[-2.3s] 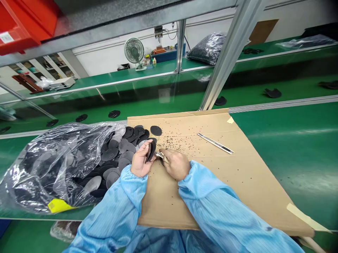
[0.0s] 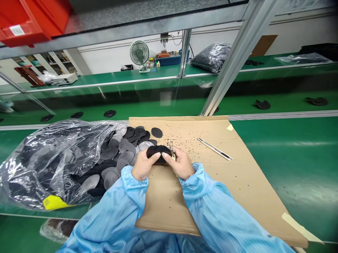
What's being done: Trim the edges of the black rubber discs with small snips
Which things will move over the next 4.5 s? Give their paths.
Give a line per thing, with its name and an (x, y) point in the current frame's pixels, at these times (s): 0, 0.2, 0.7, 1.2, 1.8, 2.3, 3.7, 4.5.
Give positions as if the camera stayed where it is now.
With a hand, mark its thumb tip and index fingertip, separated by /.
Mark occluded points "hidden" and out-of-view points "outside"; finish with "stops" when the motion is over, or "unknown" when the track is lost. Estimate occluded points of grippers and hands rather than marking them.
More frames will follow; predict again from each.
small metal snips: (172, 153) (172, 153) (171, 153) (171, 160) (181, 146) (181, 146) (209, 138) (180, 147)
black rubber disc: (163, 154) (163, 154) (161, 152) (158, 152) (146, 113) stops
left hand: (160, 154)/(160, 148) (160, 155)/(161, 150) (159, 151)/(158, 146) (159, 153)/(161, 147) (147, 116)/(146, 111) (159, 129)/(157, 122) (186, 171)/(174, 144) (140, 137)/(143, 136)
right hand: (163, 153)/(166, 156) (163, 154)/(168, 158) (162, 153)/(164, 154) (164, 157)/(160, 157) (175, 143)/(174, 143) (175, 143)/(173, 143) (205, 130)/(201, 133) (175, 146)/(174, 145)

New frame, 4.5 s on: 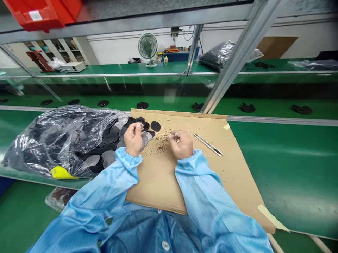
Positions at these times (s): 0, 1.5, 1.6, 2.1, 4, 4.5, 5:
small metal snips: (175, 138) (197, 134) (195, 135) (188, 137) hidden hidden (189, 130)
curved black rubber piece: (198, 107) (198, 107) (198, 107) (198, 107) hidden hidden (178, 109)
left hand: (140, 125)/(143, 125) (176, 140)/(176, 131) (166, 132)/(168, 131) (162, 132)/(162, 131) unknown
right hand: (171, 136)/(171, 136) (192, 129)/(191, 130) (190, 129)/(189, 130) (181, 132)/(181, 133) unknown

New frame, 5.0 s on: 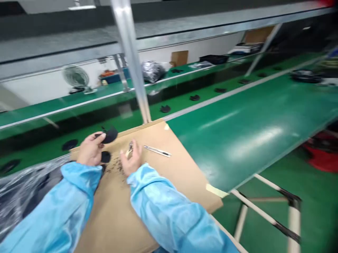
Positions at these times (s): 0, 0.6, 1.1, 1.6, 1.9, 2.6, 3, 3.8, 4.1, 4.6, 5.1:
small metal snips: (129, 150) (106, 174) (106, 175) (107, 176) (109, 175) (113, 169) (106, 180) (107, 183) (107, 183) (108, 153) (108, 149)
curved black rubber piece: (108, 136) (98, 175) (99, 176) (97, 176) (97, 176) (100, 171) (102, 174) (99, 179) (100, 179) (105, 170) (112, 166)
left hand: (100, 137)/(98, 138) (85, 177)/(85, 169) (85, 176)/(85, 168) (84, 177)/(85, 169) (84, 177)/(84, 169) (85, 176)/(86, 168) (86, 176)/(90, 169) (89, 176)/(94, 170) (89, 174)/(94, 170) (78, 175)/(84, 168) (84, 177)/(90, 167)
right hand: (120, 152)/(129, 140) (104, 179)/(101, 167) (105, 180)/(102, 170) (109, 178)/(102, 173) (116, 176)/(105, 172) (112, 173)/(108, 163) (107, 182)/(98, 174) (113, 184)/(103, 178) (114, 183)/(104, 179) (107, 157)/(105, 151) (107, 153)/(106, 150)

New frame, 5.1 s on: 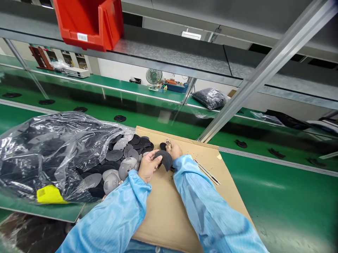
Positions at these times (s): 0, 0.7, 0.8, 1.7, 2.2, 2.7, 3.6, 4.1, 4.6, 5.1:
small metal snips: (168, 144) (183, 166) (185, 163) (180, 165) (180, 165) (179, 164) (180, 170) (186, 161) (192, 162) (190, 162)
black rubber disc: (163, 146) (169, 162) (167, 161) (164, 166) (162, 166) (160, 165) (159, 162) (145, 119) (137, 123) (137, 123)
left hand: (163, 156)/(159, 150) (169, 164)/(164, 158) (169, 163)/(164, 157) (171, 168)/(168, 161) (171, 168)/(169, 162) (171, 167)/(169, 162) (166, 164)/(166, 160) (156, 125)/(156, 120) (188, 134)/(188, 134) (196, 135)/(196, 135)
right hand: (167, 146)/(166, 144) (177, 161)/(176, 162) (178, 161)/(177, 161) (172, 165)/(173, 161) (171, 166)/(172, 162) (170, 165)/(172, 162) (174, 167)/(173, 165) (182, 158)/(182, 156) (188, 157)/(187, 157) (187, 157)/(186, 156)

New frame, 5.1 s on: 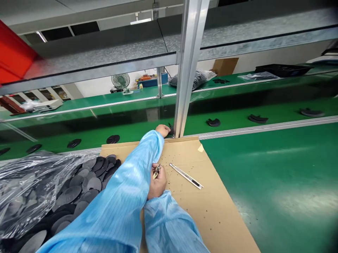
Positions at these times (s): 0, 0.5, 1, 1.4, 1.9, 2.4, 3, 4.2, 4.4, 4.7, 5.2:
small metal snips: (156, 171) (154, 169) (136, 189) (135, 184) (133, 185) (136, 184) (136, 183) (127, 199) (128, 199) (127, 198) (136, 180)
curved black rubber piece: (171, 130) (133, 150) (114, 203) (108, 187) (106, 188) (109, 188) (112, 184) (107, 198) (109, 199) (110, 197) (97, 178)
left hand: (170, 131)/(169, 131) (134, 141)/(131, 138) (117, 184)/(117, 175) (114, 181)/(117, 177) (112, 182)/(115, 177) (114, 182)/(116, 178) (111, 179)/(111, 176) (116, 185)/(121, 182) (116, 185)/(122, 182) (118, 183)/(123, 181) (99, 174)/(100, 173)
right hand: (151, 167)/(151, 166) (144, 167)/(151, 163) (124, 191)/(127, 189) (129, 188)/(133, 171) (129, 189)/(129, 177) (137, 186)/(132, 178) (134, 187)/(132, 177) (128, 203)/(123, 197) (132, 203)/(124, 195) (132, 202)/(124, 195) (130, 183)/(129, 174)

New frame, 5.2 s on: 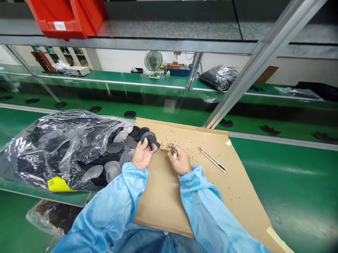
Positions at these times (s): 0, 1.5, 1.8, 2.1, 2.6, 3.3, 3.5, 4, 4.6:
small metal snips: (174, 151) (181, 152) (178, 152) (177, 154) (178, 153) (176, 159) (176, 160) (186, 153) (189, 150)
curved black rubber piece: (151, 139) (159, 149) (158, 151) hidden hidden hidden hidden hidden hidden
black rubber disc: hidden (167, 151) (166, 152) (165, 154) (166, 154) (165, 152) (165, 152) (161, 150) (161, 108)
left hand: (148, 138)/(147, 137) (166, 152)/(165, 146) (166, 152)/(165, 147) (167, 155)/(166, 151) (167, 154)/(165, 150) (165, 150)/(166, 149) (166, 151)/(166, 149) (163, 147)/(159, 142) (162, 114)/(161, 106)
right hand: (168, 152)/(167, 145) (172, 150)/(173, 150) (170, 151)/(170, 150) (168, 153)/(169, 153) (168, 152)/(170, 154) (170, 156)/(166, 154) (170, 155)/(166, 155) (176, 149)/(174, 149) (183, 144)/(181, 148)

